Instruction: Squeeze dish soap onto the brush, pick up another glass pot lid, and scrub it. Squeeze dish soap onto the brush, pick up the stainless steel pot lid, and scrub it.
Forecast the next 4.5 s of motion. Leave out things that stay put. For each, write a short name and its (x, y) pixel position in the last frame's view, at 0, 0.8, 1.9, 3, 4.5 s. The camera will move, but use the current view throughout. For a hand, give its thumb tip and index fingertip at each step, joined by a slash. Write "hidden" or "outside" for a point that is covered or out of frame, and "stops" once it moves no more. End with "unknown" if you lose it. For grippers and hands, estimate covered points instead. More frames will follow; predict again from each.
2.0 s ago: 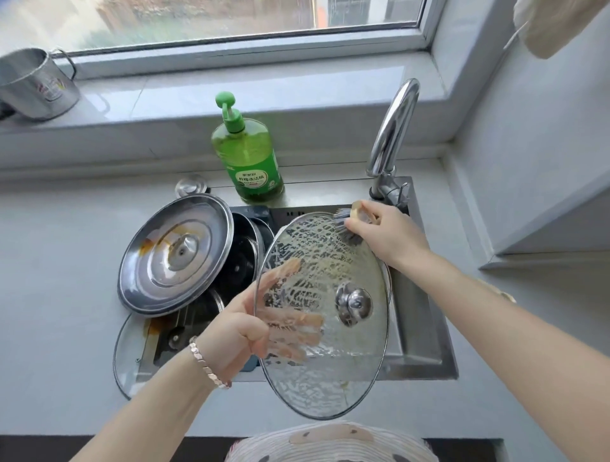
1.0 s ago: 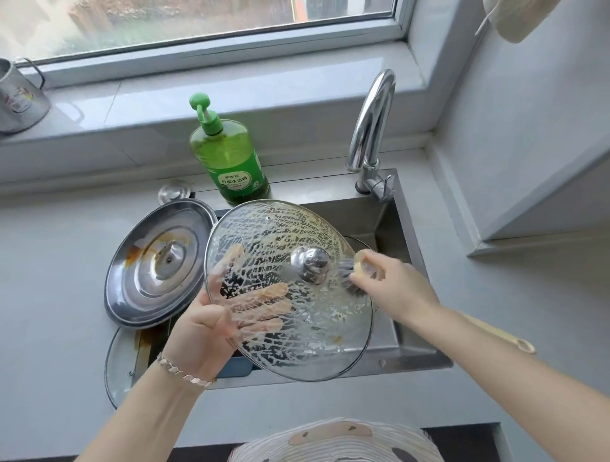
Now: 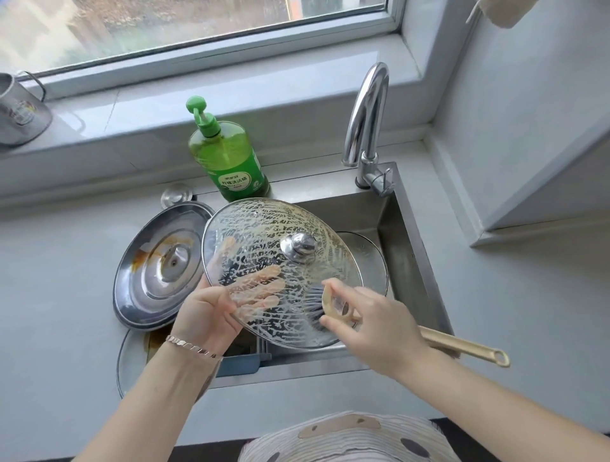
soapy glass pot lid with metal knob: (282, 273) (277, 267) (306, 255) (343, 284) (349, 295)
dish brush with beige handle: (331, 302) (353, 293) (364, 276) (381, 249) (230, 162)
left hand: (242, 320)/(252, 236) (249, 325)/(230, 248) (291, 277)/(276, 231) (261, 274)/(272, 265) (208, 85)/(215, 95)
right hand: (319, 314)/(318, 296) (346, 297)/(352, 293) (351, 296)/(363, 288) (373, 267)/(378, 263) (238, 176)/(229, 179)

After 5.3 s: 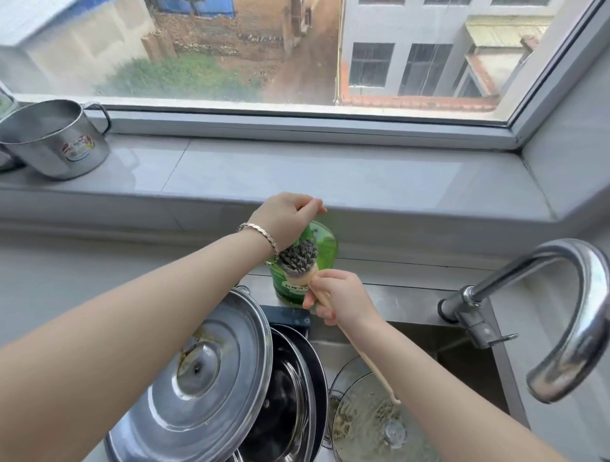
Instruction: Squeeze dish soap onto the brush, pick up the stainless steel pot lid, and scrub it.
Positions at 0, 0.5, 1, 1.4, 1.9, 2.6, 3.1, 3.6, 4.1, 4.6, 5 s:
dish brush with beige handle: (301, 267) (297, 362) (273, 428) (292, 444) (356, 433) (460, 461) (467, 450) outside (477, 439) outside outside
stainless steel pot lid: (194, 376) (194, 376) (195, 374) (185, 380) (252, 421) outside outside outside outside outside outside
left hand: (318, 198)/(326, 212) (266, 248)/(255, 217) (167, 446)/(174, 454) outside outside outside outside outside outside outside outside
right hand: (312, 283)/(307, 288) (314, 379)/(304, 394) (291, 442)/outside (310, 460)/outside (374, 452)/outside outside/(455, 439) outside/(466, 433) outside outside/(471, 418) outside outside/(474, 459)

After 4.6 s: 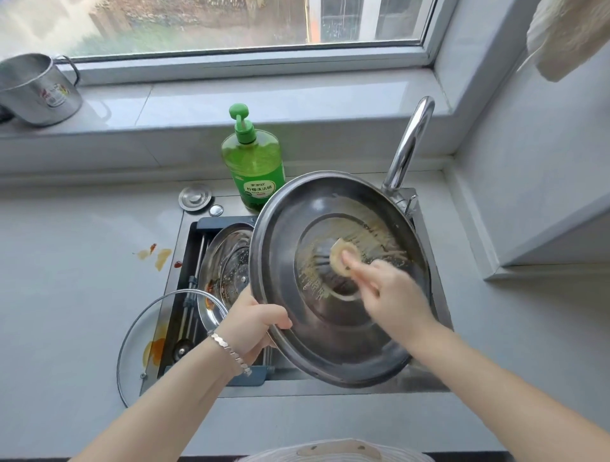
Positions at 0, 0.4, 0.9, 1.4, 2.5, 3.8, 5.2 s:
dish brush with beige handle: (342, 257) (370, 262) (381, 237) (343, 246) (364, 269) (422, 266) (354, 246)
stainless steel pot lid: (339, 278) (330, 268) (336, 286) (341, 307) (314, 287) (321, 269) (352, 321)
left hand: (290, 326)/(301, 294) (289, 320)/(296, 285) (293, 333)/(301, 298) (290, 345)/(298, 314) (273, 334)/(278, 302) (267, 298)/(273, 293) (290, 318)/(302, 279)
right hand: (356, 273)/(342, 251) (378, 273)/(366, 251) (386, 249)/(379, 228) (355, 263)/(342, 240) (375, 283)/(363, 261) (383, 277)/(378, 282) (345, 259)/(350, 223)

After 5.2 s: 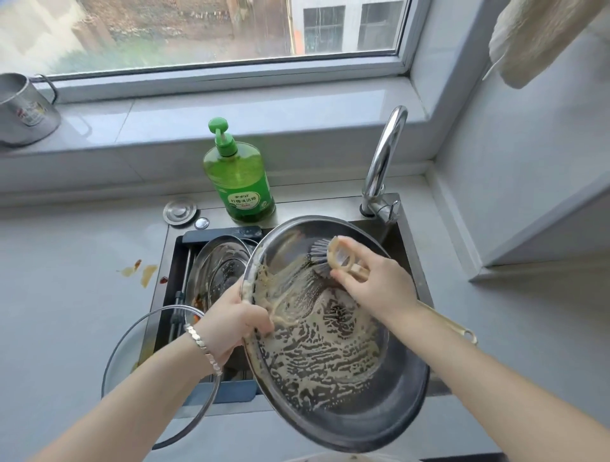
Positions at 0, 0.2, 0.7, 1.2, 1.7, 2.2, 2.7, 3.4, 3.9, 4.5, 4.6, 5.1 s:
dish brush with beige handle: (336, 254) (312, 277) (294, 283) (318, 239) (296, 253) (323, 237) (358, 225) (342, 273) (377, 246) (377, 249) (402, 259) (402, 285)
stainless steel pot lid: (335, 331) (336, 333) (345, 338) (324, 344) (327, 339) (318, 335) (331, 322) (314, 307) (314, 313) (310, 319) (303, 306) (302, 291)
left hand: (272, 331)/(285, 291) (274, 336)/(288, 295) (281, 339)/(300, 294) (282, 331)/(303, 274) (277, 342)/(292, 284) (280, 339)/(294, 279) (272, 347)/(281, 278) (264, 337)/(267, 270) (257, 344)/(265, 276) (259, 348)/(261, 288) (255, 341)/(247, 282) (272, 338)/(262, 313)
right hand: (328, 267)/(332, 231) (305, 297)/(303, 258) (286, 307)/(286, 259) (301, 258)/(310, 222) (289, 278)/(292, 231) (306, 256)/(321, 216) (338, 241)/(359, 204) (330, 293)/(342, 251) (361, 264)/(378, 228) (365, 261)/(382, 234) (378, 265)/(401, 262) (361, 292)/(366, 301)

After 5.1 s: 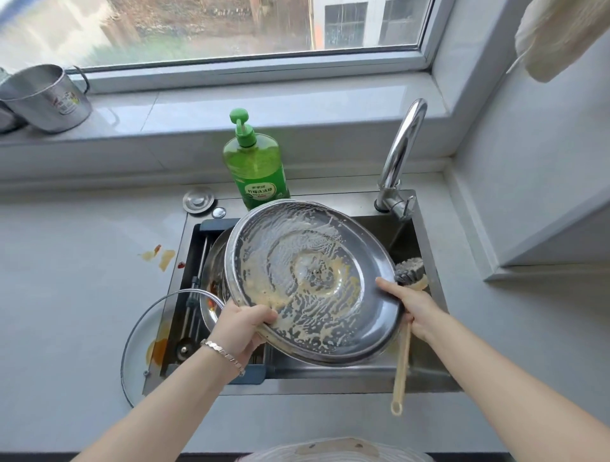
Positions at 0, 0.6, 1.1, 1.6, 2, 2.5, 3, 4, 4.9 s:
dish brush with beige handle: (414, 280) (425, 242) (375, 237) (320, 252) (304, 267) (348, 234) (350, 247) (361, 263) (370, 247)
stainless steel pot lid: (314, 280) (333, 320) (327, 313) (347, 325) (334, 318) (345, 322) (346, 327) (328, 306) (329, 308)
left hand: (284, 322)/(275, 299) (271, 267)/(268, 253) (270, 301)/(282, 254) (294, 319)/(315, 256) (292, 313)/(315, 267) (294, 324)/(310, 256) (290, 326)/(308, 260) (279, 318)/(282, 262) (276, 320)/(280, 259)
right hand: (372, 285)/(377, 295) (391, 268)/(385, 263) (355, 264)/(374, 218) (296, 263)/(304, 241) (283, 287)/(285, 256) (325, 235)/(338, 234) (329, 256)/(340, 244) (365, 297)/(354, 263) (388, 274)/(376, 242)

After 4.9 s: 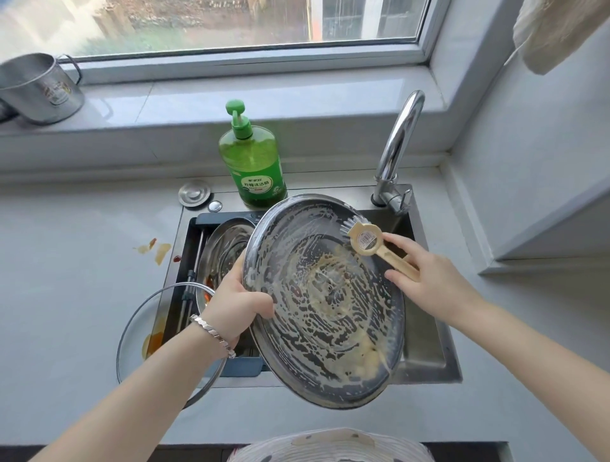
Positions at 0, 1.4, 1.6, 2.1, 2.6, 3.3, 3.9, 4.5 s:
dish brush with beige handle: (366, 239) (337, 248) (367, 214) (348, 212) (375, 247) (380, 255) (379, 280) (379, 248)
stainless steel pot lid: (325, 299) (337, 309) (336, 307) (314, 306) (323, 308) (323, 307) (308, 289) (317, 298)
left hand: (272, 311)/(276, 250) (279, 323)/(281, 253) (286, 330)/(284, 252) (269, 320)/(283, 261) (269, 326)/(272, 256) (273, 331)/(274, 256) (265, 314)/(265, 242) (265, 317)/(267, 249)
right hand: (384, 266)/(373, 234) (354, 287)/(344, 252) (374, 245)/(371, 217) (359, 240)/(353, 215) (386, 279)/(374, 252) (397, 278)/(381, 257) (404, 307)/(383, 278) (396, 271)/(383, 251)

